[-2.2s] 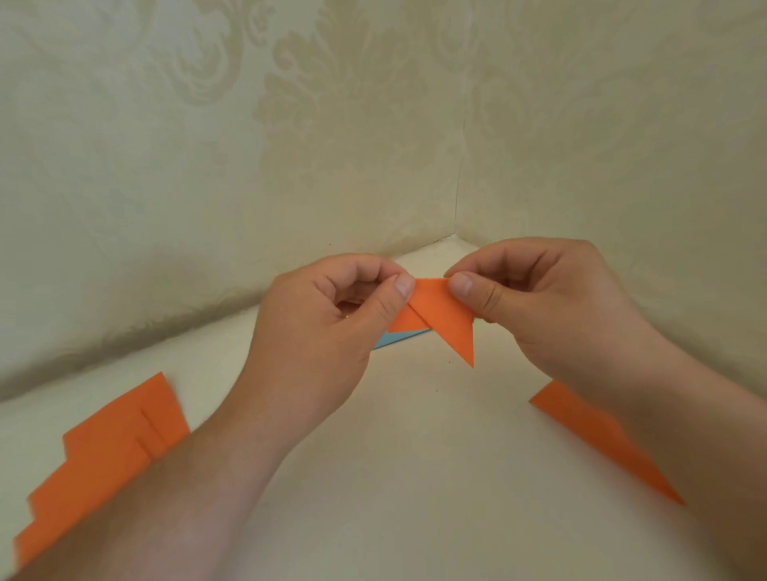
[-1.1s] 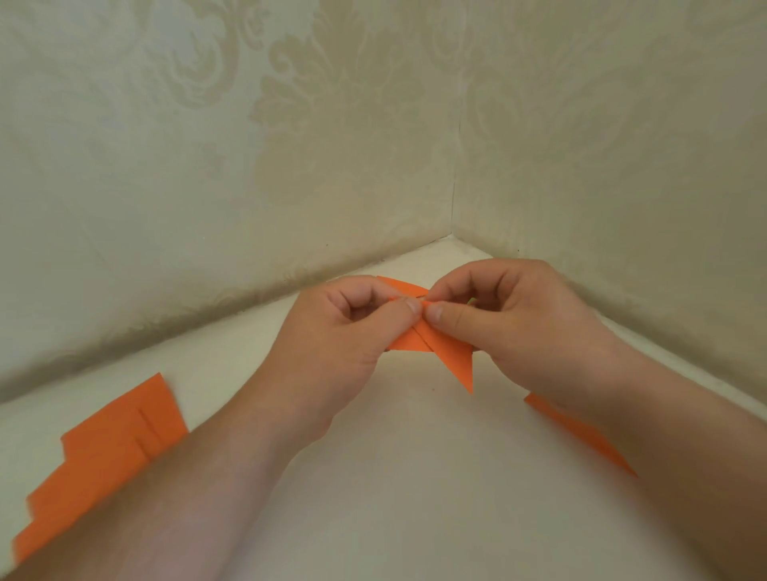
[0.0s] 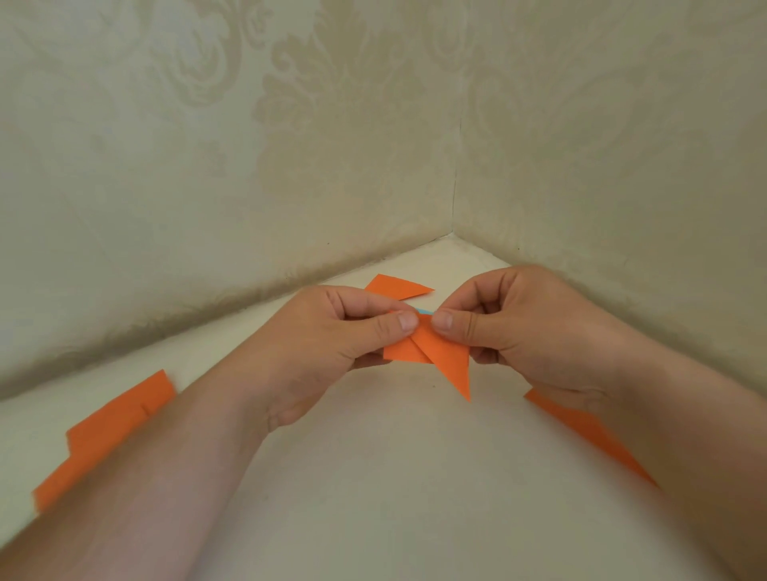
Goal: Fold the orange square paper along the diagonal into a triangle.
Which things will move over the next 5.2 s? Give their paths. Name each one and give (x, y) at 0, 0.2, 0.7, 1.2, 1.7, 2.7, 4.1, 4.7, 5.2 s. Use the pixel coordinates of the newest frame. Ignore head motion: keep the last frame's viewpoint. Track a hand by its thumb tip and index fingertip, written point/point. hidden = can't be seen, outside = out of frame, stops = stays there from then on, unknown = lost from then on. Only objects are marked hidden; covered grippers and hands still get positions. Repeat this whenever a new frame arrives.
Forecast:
orange folded paper: (429, 343) (430, 345) (430, 350) (431, 344) (421, 331) (422, 334) (429, 325) (427, 284) (420, 281)
left hand: (416, 324)/(425, 325) (416, 328)/(418, 332) (416, 333)/(427, 336) (412, 333)/(422, 323) (396, 319)/(412, 310) (400, 312)/(410, 315) (394, 308)/(424, 297) (384, 310)/(399, 247) (428, 308)/(429, 274)
right hand: (427, 324)/(435, 333) (428, 324)/(434, 334) (422, 328)/(430, 337) (431, 309)/(423, 327) (437, 338)/(433, 323) (435, 317)/(434, 324) (454, 306)/(448, 312) (451, 307)/(441, 279) (439, 299)/(426, 276)

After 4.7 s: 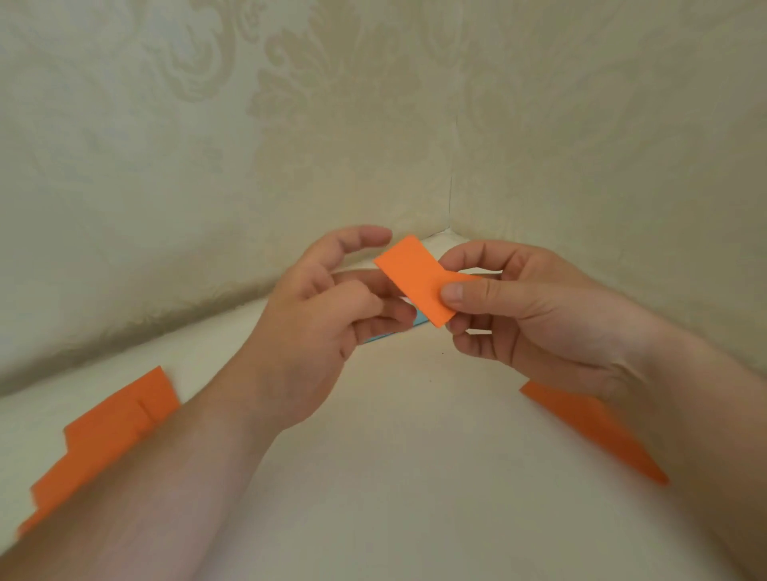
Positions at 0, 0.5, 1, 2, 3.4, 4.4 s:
orange folded paper: (423, 279) (416, 276) (389, 291) (431, 318) (403, 296) (407, 277)
left hand: (380, 305)/(395, 242) (424, 302)/(425, 269) (440, 281)/(397, 305) (414, 314)/(410, 295) (385, 267)/(387, 251) (390, 293)/(399, 272)
right hand: (446, 301)/(437, 274) (435, 294)/(423, 271) (430, 307)/(407, 308) (443, 300)/(427, 270) (425, 295)/(417, 301) (460, 305)/(413, 288)

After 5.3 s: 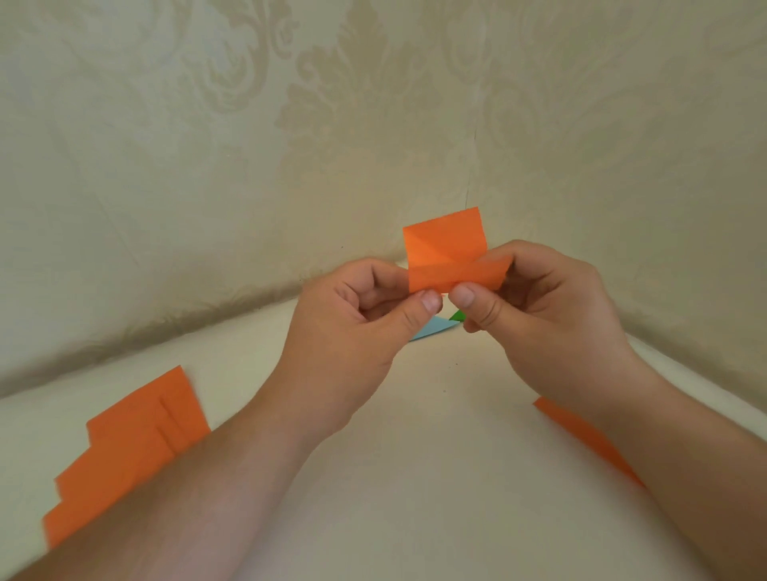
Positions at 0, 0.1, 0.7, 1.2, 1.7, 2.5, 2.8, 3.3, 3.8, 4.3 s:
orange folded paper: (451, 254) (450, 255) (447, 263) (446, 264) (447, 264) (444, 284) (444, 283) (453, 298) (449, 288) (446, 287)
left hand: (435, 301)/(427, 290) (433, 296)/(418, 289) (436, 306)/(432, 289) (434, 308)/(435, 294) (435, 310)/(443, 297) (438, 323)/(439, 337) (428, 326)/(434, 346) (439, 330)/(416, 356) (425, 324)/(420, 343) (414, 326)/(422, 345)
right hand: (455, 285)/(464, 283) (452, 277)/(461, 287) (458, 288)/(490, 284) (454, 286)/(486, 262) (452, 288)/(481, 259) (446, 327)/(452, 344) (440, 325)/(447, 335) (452, 338)/(450, 326) (459, 325)/(509, 325) (446, 332)/(444, 332)

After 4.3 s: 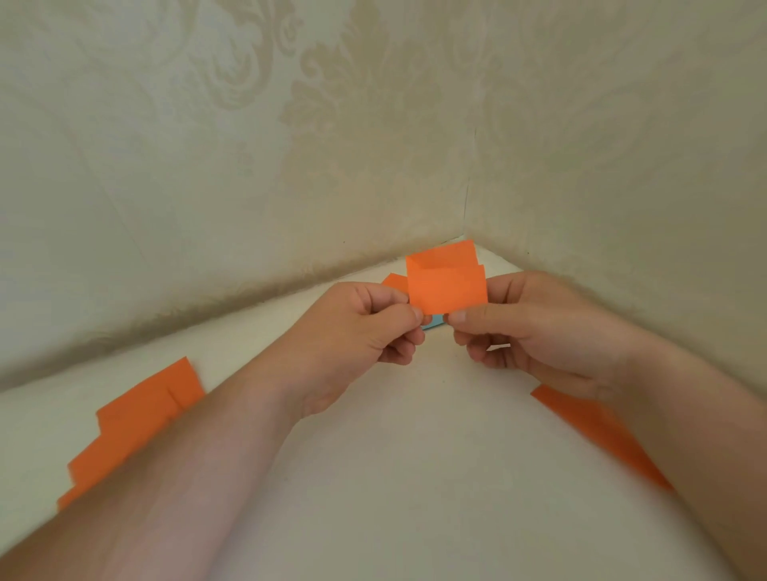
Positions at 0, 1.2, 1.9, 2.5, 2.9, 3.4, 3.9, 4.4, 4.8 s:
orange folded paper: (446, 280) (454, 314) (451, 310) (466, 311) (480, 299) (460, 280) (463, 287) (466, 297) (473, 299)
left hand: (415, 318)/(422, 336) (433, 353)/(445, 367) (413, 287)/(421, 302) (432, 299)/(440, 293) (464, 344)/(465, 292) (454, 325)/(443, 274) (450, 301)/(444, 269) (437, 302)/(443, 263) (429, 282)/(445, 257)
right hand: (446, 323)/(444, 324) (456, 310)/(459, 317) (447, 331)/(440, 282) (478, 284)/(484, 263) (490, 270)/(490, 255) (468, 303)/(465, 240) (449, 314)/(452, 291) (459, 284)/(459, 288) (455, 286)/(453, 284)

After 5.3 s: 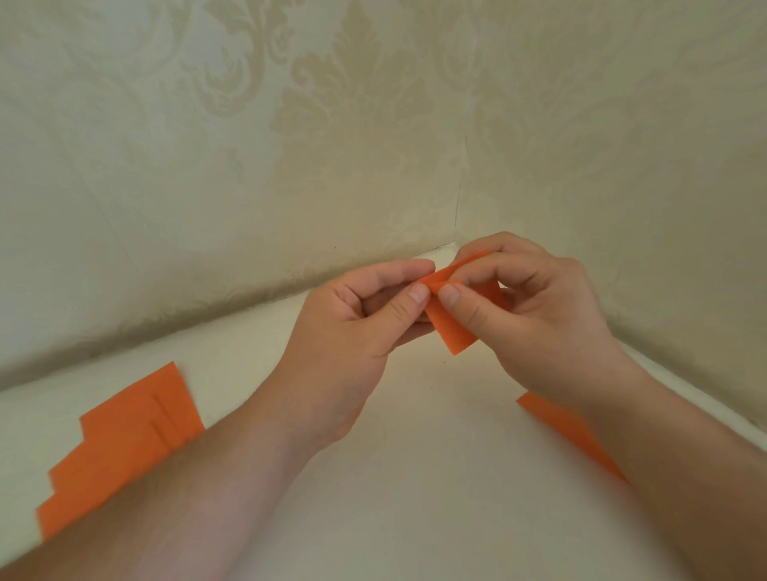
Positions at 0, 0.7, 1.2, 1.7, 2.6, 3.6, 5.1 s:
orange folded paper: (461, 305) (457, 315) (455, 318) (451, 329) (430, 332) (427, 320) (422, 323)
left hand: (421, 291)/(431, 270) (421, 289)/(423, 275) (417, 293)/(420, 279) (412, 294)/(422, 263) (420, 311)/(416, 267) (437, 332)/(423, 274) (409, 294)/(427, 303)
right hand: (443, 293)/(444, 294) (443, 289)/(467, 292) (440, 291)/(451, 260) (443, 293)/(444, 293) (439, 303)/(441, 317) (444, 290)/(444, 307) (439, 290)/(434, 305)

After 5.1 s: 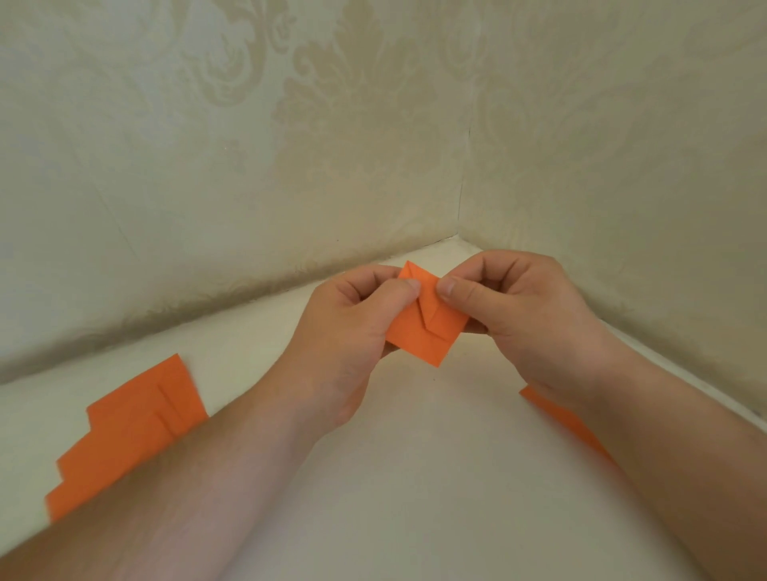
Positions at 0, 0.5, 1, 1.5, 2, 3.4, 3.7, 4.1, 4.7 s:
orange folded paper: (425, 314) (428, 316) (433, 328) (413, 276) (434, 298) (459, 281) (457, 281) (458, 267) (463, 271)
left hand: (413, 285)/(430, 295) (422, 313)/(433, 295) (425, 333)/(434, 286) (385, 288)/(393, 261) (406, 309)/(437, 297) (429, 305)/(438, 285) (427, 305)/(436, 287) (419, 293)/(428, 276) (427, 292)/(400, 235)
right hand: (443, 281)/(438, 296) (443, 281)/(440, 294) (437, 297)/(442, 310) (465, 321)/(423, 262) (429, 325)/(414, 307) (457, 269)/(477, 264) (456, 267)/(472, 250) (424, 313)/(419, 310) (442, 314)/(441, 310)

